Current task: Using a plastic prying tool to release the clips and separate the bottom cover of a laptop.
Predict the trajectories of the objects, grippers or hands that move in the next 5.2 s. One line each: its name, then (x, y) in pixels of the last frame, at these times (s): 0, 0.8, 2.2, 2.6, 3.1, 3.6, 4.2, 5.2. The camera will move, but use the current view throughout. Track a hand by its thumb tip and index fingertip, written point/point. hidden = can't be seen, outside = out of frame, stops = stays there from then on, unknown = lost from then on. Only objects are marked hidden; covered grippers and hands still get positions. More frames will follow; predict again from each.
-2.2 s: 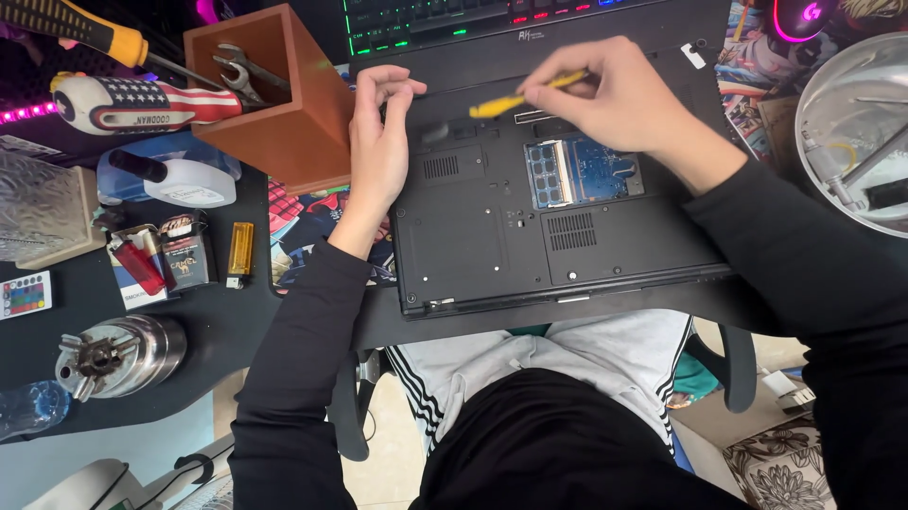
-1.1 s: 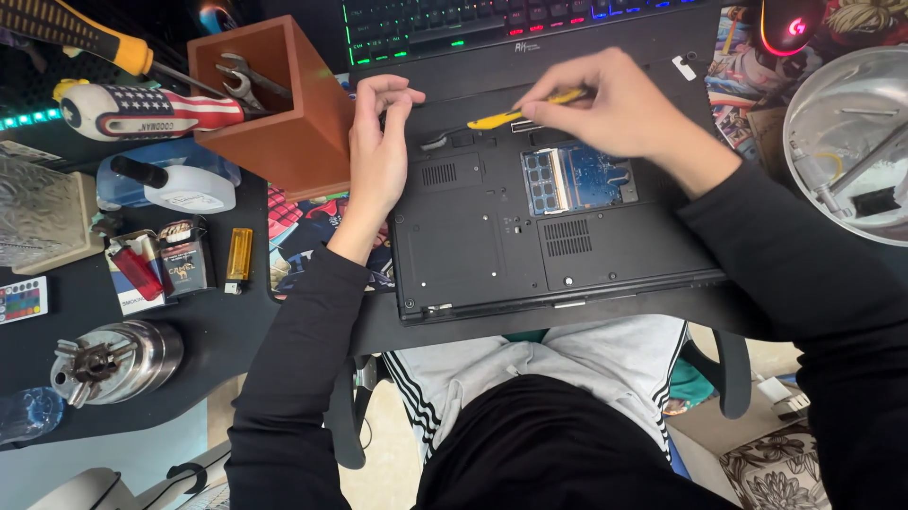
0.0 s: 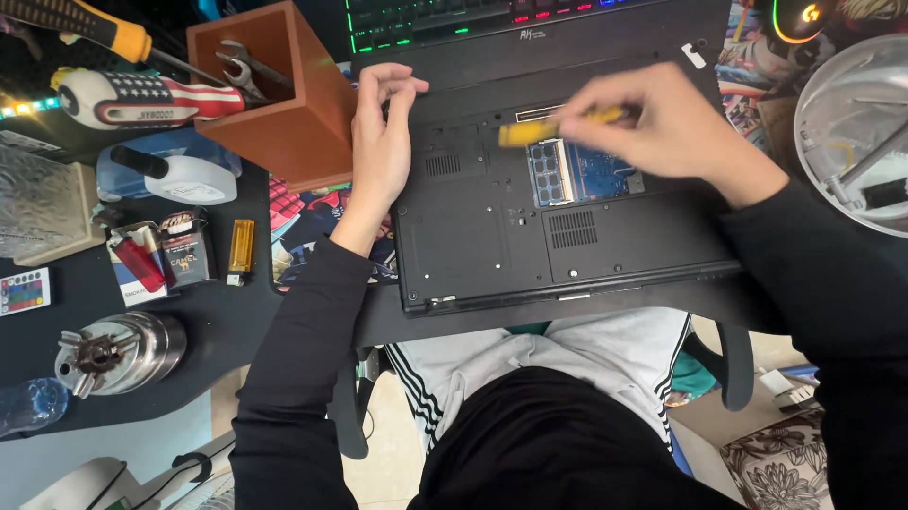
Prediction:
yellow-handled tool with black tip: (541, 129) (500, 254) (545, 156) (544, 150) (542, 126) (544, 145) (548, 115) (548, 119)
right hand: (563, 126)/(554, 122) (523, 249)/(503, 248) (565, 155)/(549, 151) (566, 146)/(553, 142) (565, 138)/(553, 134) (565, 137)/(556, 134) (568, 125)/(557, 120) (570, 121)/(562, 120)

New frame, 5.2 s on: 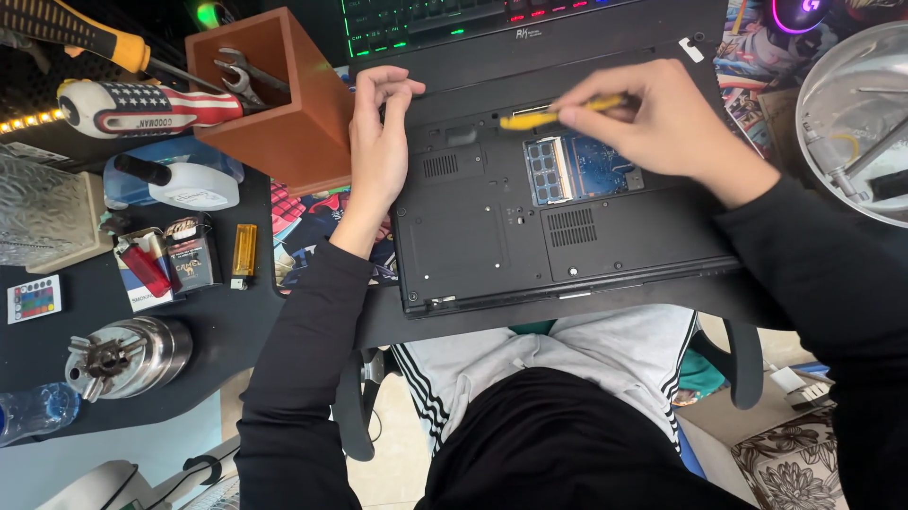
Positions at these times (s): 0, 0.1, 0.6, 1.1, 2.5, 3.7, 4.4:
yellow-handled tool with black tip: (542, 118) (543, 115) (541, 133) (542, 156) (538, 119) (527, 164) (536, 237)
right hand: (564, 119)/(556, 118) (563, 117)/(553, 116) (560, 128)/(553, 125) (563, 146)/(549, 142) (558, 129)/(550, 124) (551, 174)/(537, 167) (556, 235)/(533, 234)

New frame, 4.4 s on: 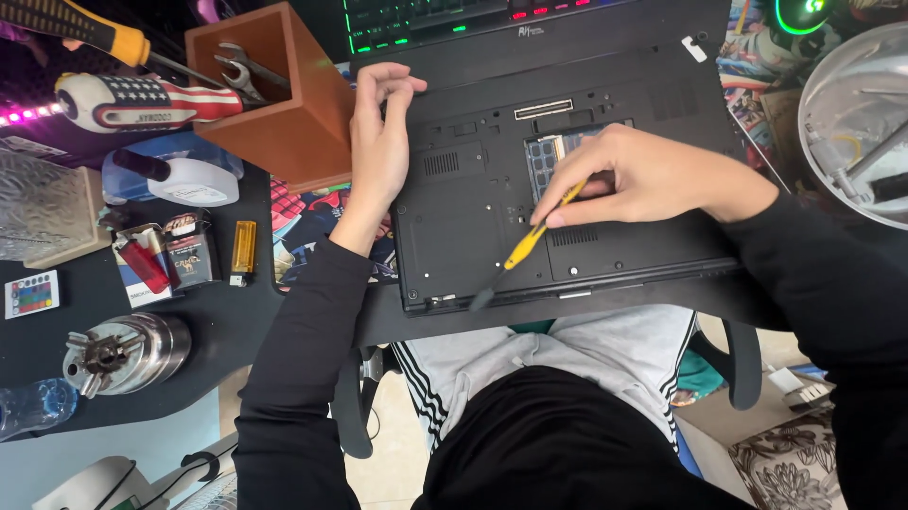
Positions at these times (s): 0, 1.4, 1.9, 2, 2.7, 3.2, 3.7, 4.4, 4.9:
yellow-handled tool with black tip: (535, 234) (538, 218) (530, 188) (536, 190) (533, 175) (533, 146) (535, 131) (538, 135) (544, 142)
right hand: (555, 232)/(532, 231) (559, 206)/(537, 202) (556, 193)/(533, 187) (557, 182)/(534, 173) (556, 170)/(540, 162) (553, 155)/(542, 151) (555, 136)/(544, 130) (558, 134)/(549, 131) (564, 134)/(554, 130)

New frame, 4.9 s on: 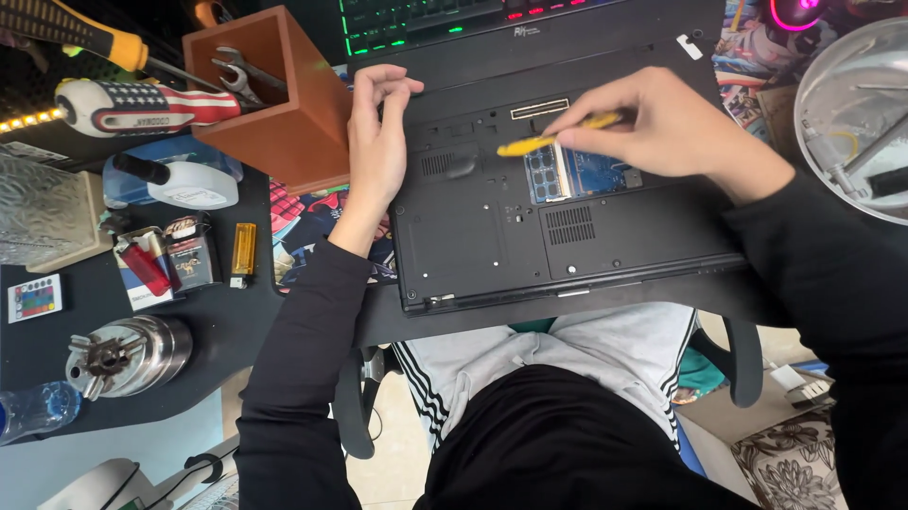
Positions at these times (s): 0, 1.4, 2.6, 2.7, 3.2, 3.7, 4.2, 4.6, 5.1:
yellow-handled tool with black tip: (541, 142) (537, 228) (557, 218) (567, 223) (583, 208) (577, 193) (589, 201) (582, 182) (578, 148)
left hand: (397, 89)/(404, 80) (398, 90)/(404, 79) (398, 89)/(403, 78) (397, 88)/(403, 77) (398, 87)/(405, 78) (399, 89)/(405, 80) (398, 87)/(405, 80) (400, 88)/(405, 79) (421, 100)/(439, 92)
right hand: (560, 133)/(551, 129) (563, 225)/(537, 225) (579, 208)/(554, 208) (591, 209)/(562, 210) (605, 193)/(576, 194) (606, 187)/(578, 189) (614, 185)/(584, 183) (611, 166)/(583, 164) (607, 142)/(587, 135)

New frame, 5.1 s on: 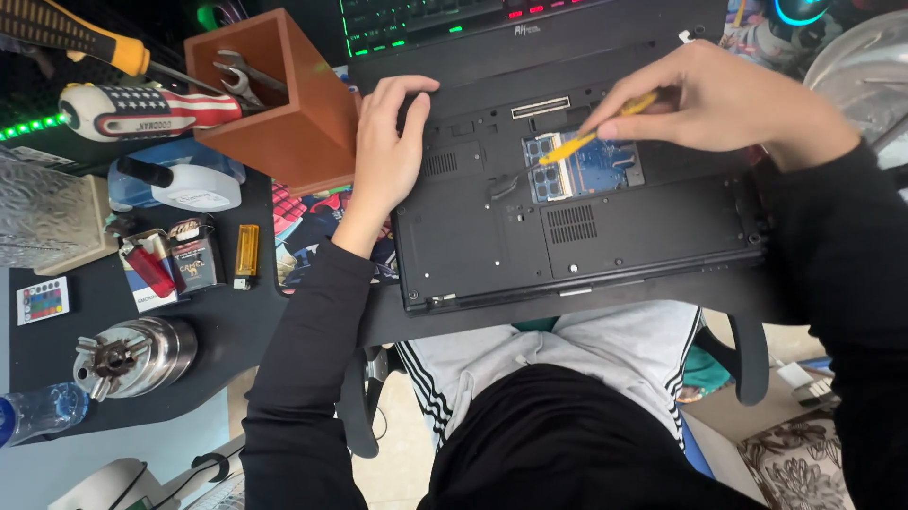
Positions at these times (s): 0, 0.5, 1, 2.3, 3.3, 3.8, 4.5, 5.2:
yellow-handled tool with black tip: (576, 144) (572, 128) (569, 91) (568, 202) (590, 165) (597, 150) (594, 70) (599, 76)
right hand: (605, 138)/(585, 132) (599, 121)/(580, 113) (590, 95)/(581, 89) (601, 194)/(575, 197) (624, 167)/(600, 171) (623, 129)/(601, 125) (616, 75)/(605, 77) (624, 72)/(615, 74)

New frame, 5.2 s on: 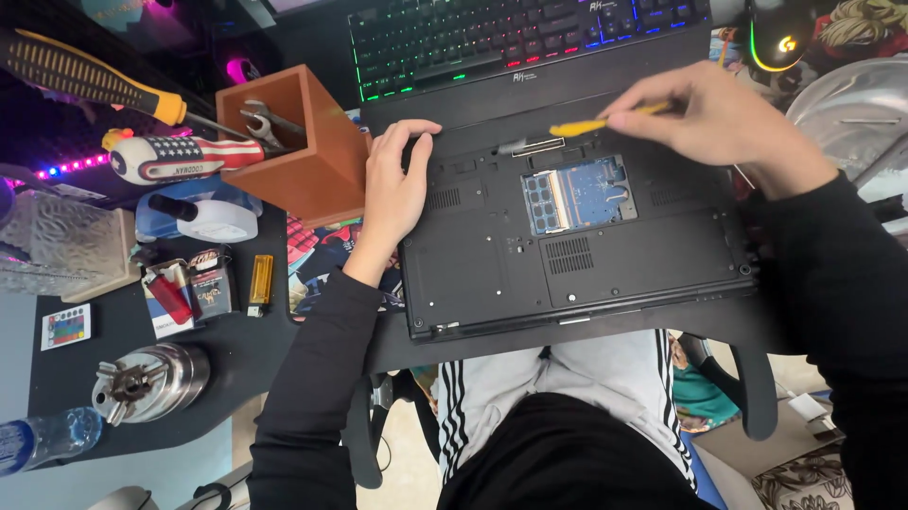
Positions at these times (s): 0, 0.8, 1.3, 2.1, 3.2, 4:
yellow-handled tool with black tip: (590, 125) (597, 126) (596, 126) (599, 101) (602, 114) (618, 100)
right hand: (613, 121)/(605, 123) (623, 123)/(612, 122) (621, 129)/(613, 122) (620, 99)/(614, 95) (628, 115)/(615, 112) (645, 104)/(633, 97)

